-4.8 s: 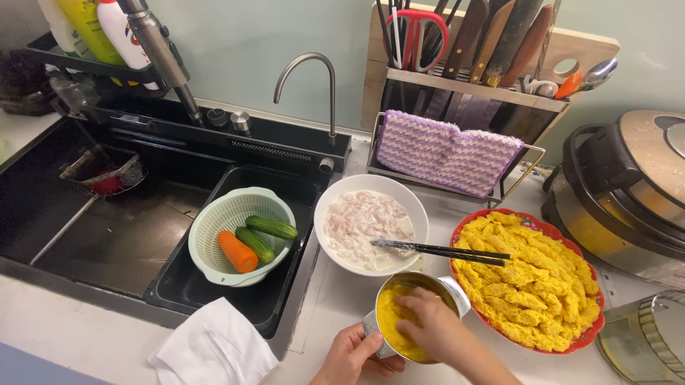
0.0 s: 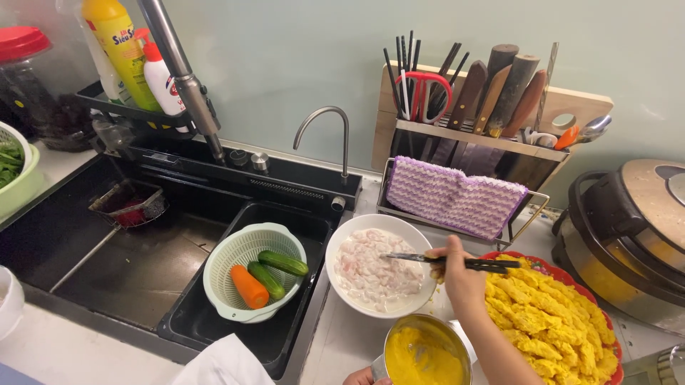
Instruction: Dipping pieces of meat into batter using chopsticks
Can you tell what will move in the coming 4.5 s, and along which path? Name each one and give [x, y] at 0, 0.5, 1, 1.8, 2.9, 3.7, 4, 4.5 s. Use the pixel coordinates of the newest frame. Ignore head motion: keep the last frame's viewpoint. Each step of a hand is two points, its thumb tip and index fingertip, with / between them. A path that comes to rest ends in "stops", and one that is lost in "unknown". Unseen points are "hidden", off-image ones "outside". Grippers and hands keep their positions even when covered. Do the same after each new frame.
pair of black chopsticks: [452, 261] [475, 271] [479, 285] [480, 313] outside [451, 290] stops
piece of battered meat: hidden hidden hidden [383, 302] [414, 359] [437, 360] [437, 360] hidden
right hand: [451, 237]/[429, 256] [459, 260]/[452, 268] [466, 266]/[458, 288] [472, 296]/[459, 313] outside [446, 274]/[435, 284] [450, 302]/[441, 334] outside

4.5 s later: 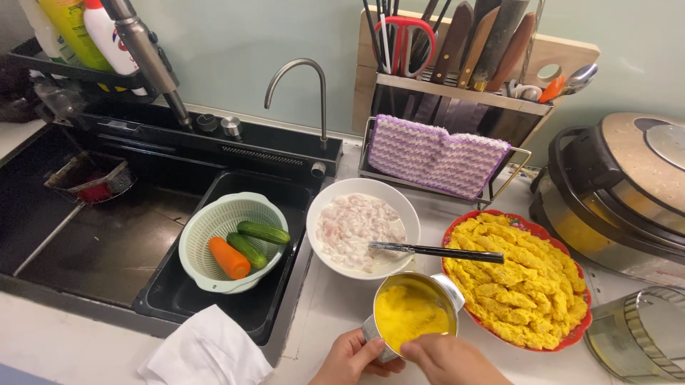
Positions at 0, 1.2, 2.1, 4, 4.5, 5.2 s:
right hand: [402, 348]/[411, 365] [404, 331]/[400, 290] [406, 307]/[401, 294] [418, 331]/[405, 313] [497, 237]/[483, 224] [431, 223]/[409, 237]

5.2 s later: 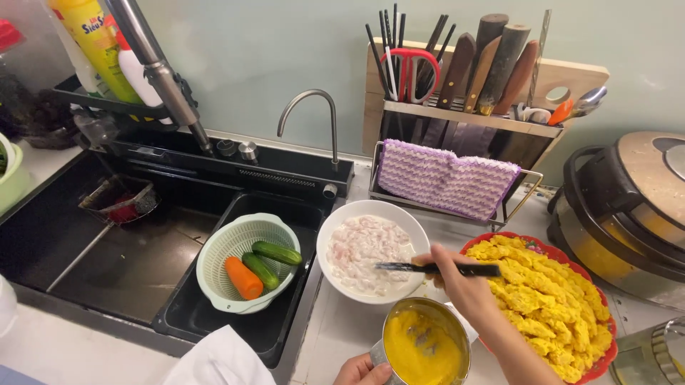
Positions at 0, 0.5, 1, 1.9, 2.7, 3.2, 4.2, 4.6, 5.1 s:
pair of black chopsticks: [439, 268] [447, 271] [462, 253] [467, 270] [490, 277] [536, 355] [429, 267] [435, 274] [435, 274]
piece of battered meat: hidden hidden hidden hidden [394, 265] [409, 336] [430, 334] [430, 334] hidden
right hand: [438, 248]/[417, 261] [430, 265]/[426, 274] [449, 247]/[441, 249] [457, 253]/[449, 268] [519, 253]/[489, 270] [544, 335]/[524, 347] [422, 258]/[416, 272] [399, 343]/[387, 359] [409, 355]/[413, 340]

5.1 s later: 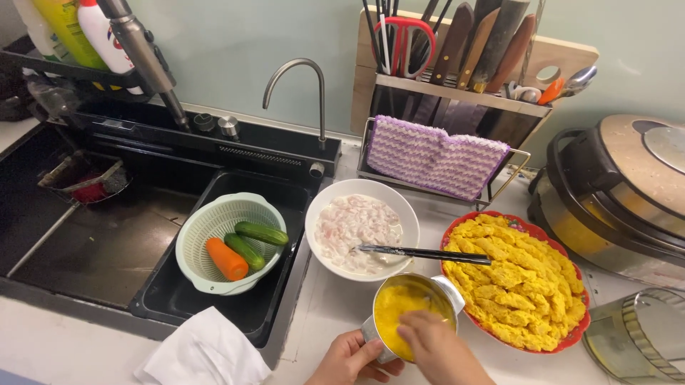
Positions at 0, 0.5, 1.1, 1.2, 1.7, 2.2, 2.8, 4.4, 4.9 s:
piece of battered meat: hidden hidden hidden hidden hidden hidden hidden [406, 316] [540, 322]
right hand: [398, 332]/[402, 317] [397, 327]/[399, 287] [411, 306]/[403, 298] [408, 307]/[405, 301] [383, 321]/[387, 291] [394, 325]/[387, 309] [402, 318]/[392, 299] [402, 320]/[396, 302] [517, 320]/[512, 304]

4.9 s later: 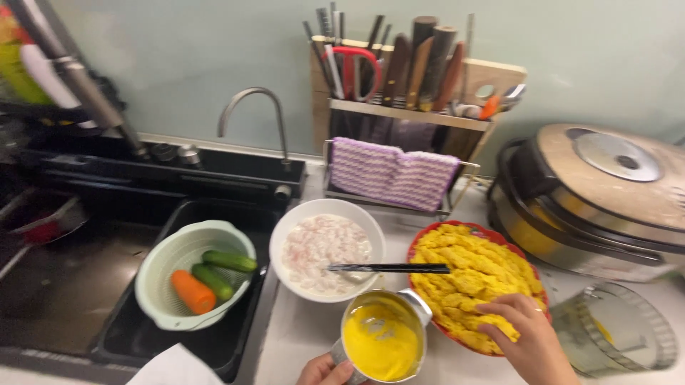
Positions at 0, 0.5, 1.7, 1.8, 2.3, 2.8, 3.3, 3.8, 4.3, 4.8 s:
pair of black chopsticks: [387, 267] [387, 267] [386, 270] [392, 264] [418, 249] [392, 267] [410, 247] [411, 272] [457, 270] hidden
left hand: [354, 359]/[365, 351] [348, 362]/[363, 355] [346, 360]/[361, 355] [347, 362]/[361, 356] [346, 362]/[362, 356] [347, 360]/[362, 353] [347, 363]/[361, 357] [347, 362]/[362, 355] [349, 365]/[363, 358] [351, 367]/[360, 370]
right hand: [478, 326]/[473, 311] [377, 339]/[370, 342] [377, 258]/[369, 268] [386, 248]/[378, 256] [403, 247]/[400, 249] [369, 279]/[363, 269] [430, 224]/[408, 248] [433, 246]/[413, 269] [499, 253]/[467, 273] unknown

